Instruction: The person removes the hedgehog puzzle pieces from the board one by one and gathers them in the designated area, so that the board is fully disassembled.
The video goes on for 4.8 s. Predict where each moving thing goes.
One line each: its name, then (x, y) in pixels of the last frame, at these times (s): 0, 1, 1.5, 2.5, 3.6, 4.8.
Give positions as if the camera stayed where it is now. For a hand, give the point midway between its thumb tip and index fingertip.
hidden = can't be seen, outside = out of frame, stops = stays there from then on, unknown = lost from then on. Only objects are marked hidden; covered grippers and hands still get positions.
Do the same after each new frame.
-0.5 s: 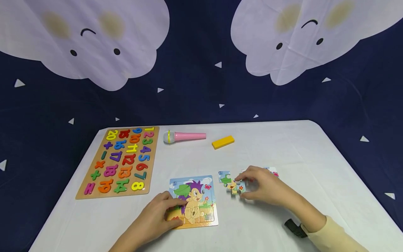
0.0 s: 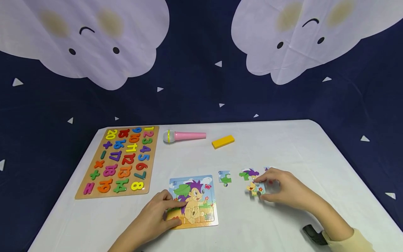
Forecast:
puzzle piece with hedgehog snout and red flower: (255, 189) (278, 195) stops
right hand: (259, 191) (280, 195) (280, 196) (278, 189) (218, 186) (192, 194)

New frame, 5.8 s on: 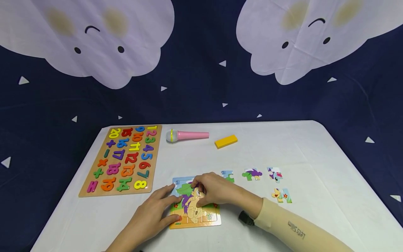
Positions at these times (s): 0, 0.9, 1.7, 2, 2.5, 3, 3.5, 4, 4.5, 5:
puzzle piece with beige hedgehog body: (195, 200) (195, 200) (195, 199) (195, 198) (197, 197) (203, 196) (219, 194) (241, 193) (255, 194) (258, 195)
right hand: (194, 198) (194, 199) (194, 197) (194, 200) (196, 196) (205, 195) (222, 193) (243, 193) (257, 194) (260, 194)

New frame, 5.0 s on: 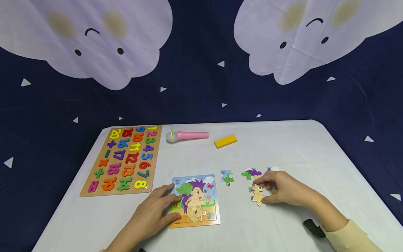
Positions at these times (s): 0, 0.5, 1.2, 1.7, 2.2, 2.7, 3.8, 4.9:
left hand: (182, 210) (183, 210) (182, 210) (182, 210) (182, 209) (179, 202) unknown
right hand: (259, 194) (259, 194) (259, 194) (259, 195) (244, 188) (220, 185) (188, 197) (183, 202)

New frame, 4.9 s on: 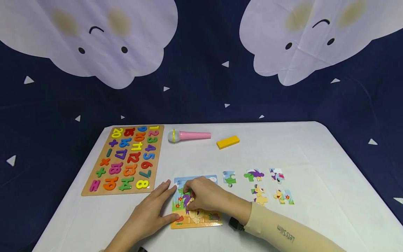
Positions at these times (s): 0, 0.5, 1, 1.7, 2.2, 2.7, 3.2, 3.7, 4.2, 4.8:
puzzle piece with purple spikes and flowers: (183, 202) (183, 202) (183, 202) (183, 202) (183, 201) (184, 199) (185, 195) (197, 191) (216, 190) (232, 196)
right hand: (185, 203) (185, 202) (185, 204) (185, 203) (187, 199) (187, 198) (188, 197) (199, 194) (220, 192) (235, 198)

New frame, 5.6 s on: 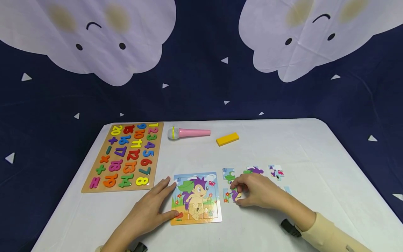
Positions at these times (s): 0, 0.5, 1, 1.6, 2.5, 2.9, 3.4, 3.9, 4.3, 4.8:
right hand: (236, 197) (236, 197) (235, 197) (217, 197) (210, 208) (211, 210) (210, 208) (208, 212) (208, 213) (211, 209)

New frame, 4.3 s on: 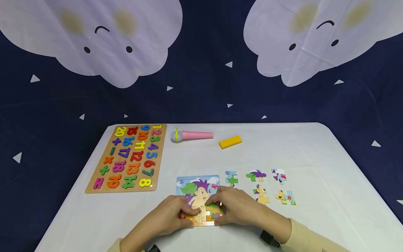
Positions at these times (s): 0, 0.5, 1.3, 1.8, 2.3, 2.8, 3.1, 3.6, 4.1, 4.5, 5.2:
green and orange corner puzzle piece: (213, 211) (213, 210) (225, 207) (249, 205) (276, 209) (296, 219) stops
right hand: (210, 215) (214, 211) (225, 208) (252, 206) (279, 210) (299, 221) (297, 223) (295, 222) (295, 222) (296, 222) (299, 223)

